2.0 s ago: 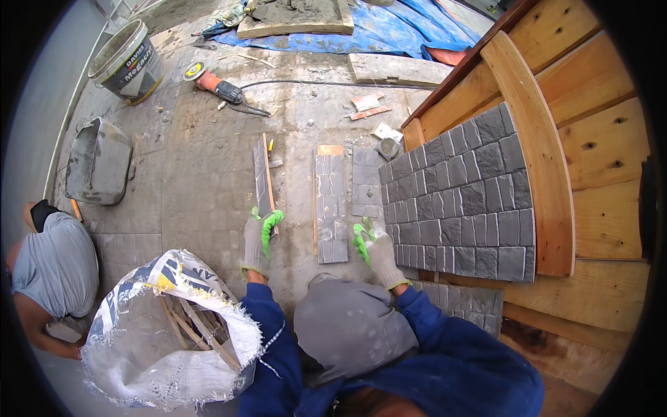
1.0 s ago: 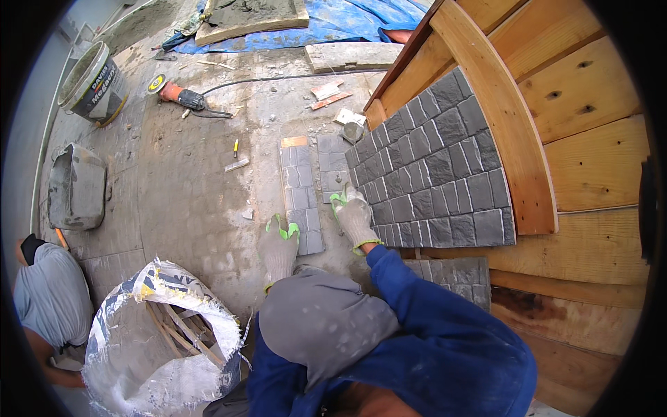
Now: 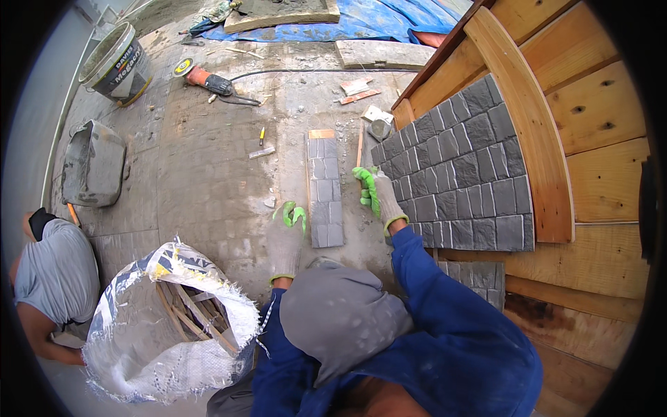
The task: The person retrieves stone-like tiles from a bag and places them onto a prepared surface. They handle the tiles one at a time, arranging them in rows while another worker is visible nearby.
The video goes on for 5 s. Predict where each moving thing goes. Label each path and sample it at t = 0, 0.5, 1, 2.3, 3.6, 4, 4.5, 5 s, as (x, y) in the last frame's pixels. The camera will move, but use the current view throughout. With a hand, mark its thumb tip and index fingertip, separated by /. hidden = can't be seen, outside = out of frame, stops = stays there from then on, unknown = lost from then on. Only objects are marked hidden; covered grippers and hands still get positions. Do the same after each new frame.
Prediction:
shorter gray stone-look tile strip: (361, 152) (335, 186) (326, 199) stops
white printed woven cement sack: (172, 323) (172, 323) (172, 323) (172, 323) (172, 323) (177, 323) (132, 330) (163, 337)
left hand: (301, 216)/(289, 202) (332, 210)/(330, 204) (303, 223)/(293, 223) (318, 357)/(308, 355) (273, 384)/(285, 367) (235, 329)/(257, 327) (229, 367)/(258, 373) (241, 362)/(265, 384)
right hand: (358, 172)/(357, 175) (331, 232)/(353, 217) (334, 196)/(356, 174) (195, 309)/(154, 293) (304, 378)/(294, 357) (428, 394)/(392, 401) (411, 393)/(389, 399) (408, 406)/(386, 407)

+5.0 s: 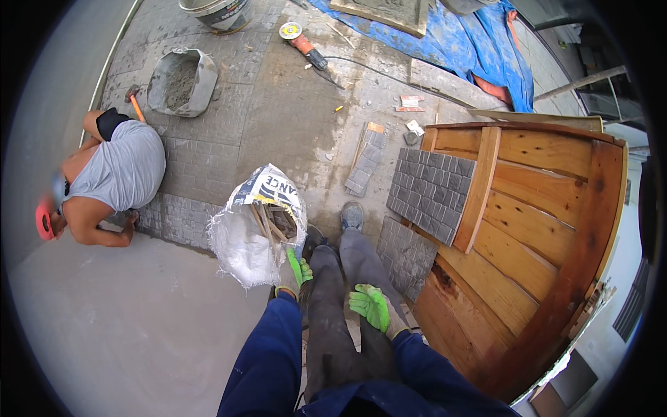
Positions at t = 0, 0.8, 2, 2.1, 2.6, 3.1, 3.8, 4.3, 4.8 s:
white printed woven cement sack: (261, 224) (293, 196) (296, 182) (296, 177) (291, 180) (294, 189) (294, 180) (300, 180) (291, 187)
left hand: (289, 246)/(300, 262) (301, 193)/(316, 202) (291, 218)/(294, 219) (295, 217)/(297, 218) (268, 243)/(259, 232) (282, 239)/(277, 238) (272, 235)/(262, 234) (269, 240)/(242, 223) (247, 231)/(232, 227)
right hand: (369, 289)/(358, 289) (383, 282)/(370, 280) (314, 234)/(324, 232) (311, 244)/(316, 241) (320, 267)/(320, 258) (326, 281)/(330, 279) (338, 279)/(335, 277) (291, 243)/(312, 243) (335, 258)/(330, 258)

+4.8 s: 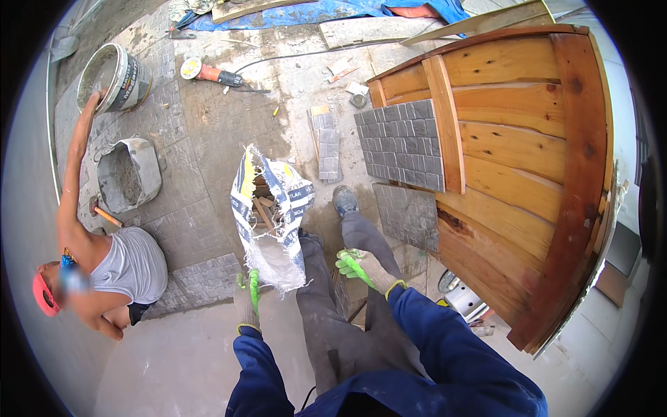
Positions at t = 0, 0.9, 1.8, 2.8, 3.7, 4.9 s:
white printed woven cement sack: (270, 214) (266, 204) (279, 228) (299, 221) (289, 203) (282, 220)
left hand: (255, 272)/(242, 272) (259, 264)/(238, 271) (254, 237)/(252, 240) (263, 230)/(254, 233) (267, 220)/(260, 220) (262, 95)/(265, 79)
right hand: (343, 256)/(339, 258) (379, 243)/(374, 244) (327, 245)/(336, 251) (318, 259)/(326, 270) (291, 230)/(293, 245) (289, 238)/(290, 233)

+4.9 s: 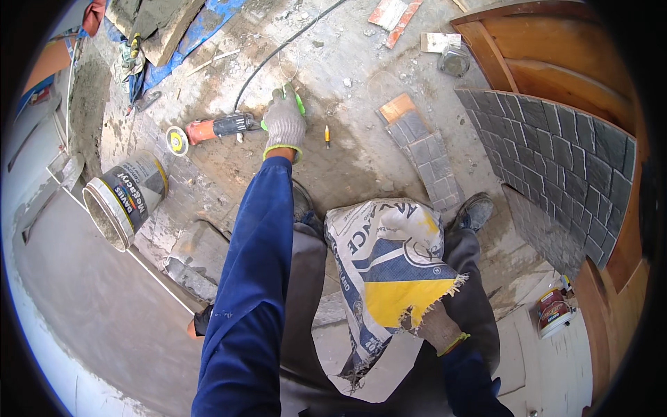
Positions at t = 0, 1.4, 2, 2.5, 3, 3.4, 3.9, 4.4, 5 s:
thin pale tile slivers: (213, 62) (213, 62) (213, 62) (213, 62) (213, 62) (226, 59) (234, 49) (246, 41) (220, 75)
left hand: (294, 110)/(284, 85) (406, 342)/(414, 328) (218, 237)/(218, 219) (184, 106)/(179, 100) (191, 89)/(188, 85) (212, 78)/(210, 67) (235, 62)/(233, 54) (256, 51)/(242, 39) (227, 71)/(225, 70)
right hand: (401, 319)/(401, 307) (419, 325)/(417, 315) (388, 336)/(385, 331) (196, 294)/(200, 272) (182, 279)/(183, 254) (177, 274)/(176, 252) (179, 275)/(179, 256) (179, 276)/(181, 257) (188, 288)/(195, 269)

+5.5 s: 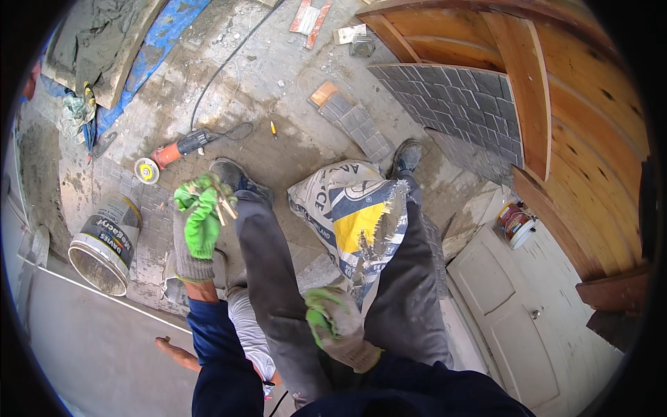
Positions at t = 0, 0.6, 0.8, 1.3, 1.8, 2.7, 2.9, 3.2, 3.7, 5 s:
left hand: (207, 197)/(203, 180) (387, 239)/(379, 233) (379, 238)/(364, 231) (372, 271)/(363, 259) (389, 272)/(382, 256) (382, 295)/(370, 281) (356, 303)/(345, 289) (228, 310)/(221, 301) (256, 306)/(257, 307) (280, 58)/(270, 30)
right hand: (312, 313)/(317, 295) (406, 245)/(410, 240) (404, 243)/(409, 237) (390, 238)/(405, 234) (413, 224)/(415, 215) (487, 240)/(484, 237) (474, 257)/(472, 253) (469, 303)/(469, 290) (555, 383)/(571, 365) (378, 217)/(384, 201)

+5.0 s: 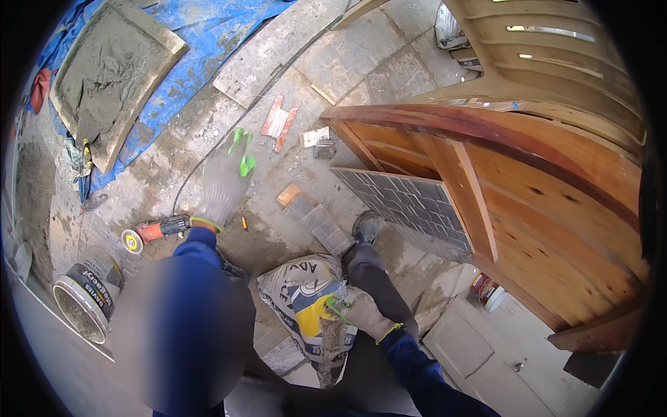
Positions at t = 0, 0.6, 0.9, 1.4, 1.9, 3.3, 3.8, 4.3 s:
white printed woven cement sack: (307, 308) (325, 297) (311, 304) (308, 296) (309, 302) (347, 350) stops
short tan tile sliver: hidden hidden (302, 72) (364, 322) hidden hidden hidden hidden
left hand: (248, 164)/(241, 136) (318, 97)/(320, 89) (300, 79)/(292, 71) (355, 333)/(355, 322) (338, 343)/(324, 331) (130, 366)/(138, 364) (51, 299)/(61, 300) unknown
right hand: (333, 306)/(340, 291) (348, 304)/(343, 288) (345, 295)/(345, 286) (359, 297)/(362, 293) (358, 301)/(367, 300) (344, 297)/(357, 290) (347, 253)/(340, 261) (291, 296)/(288, 306)

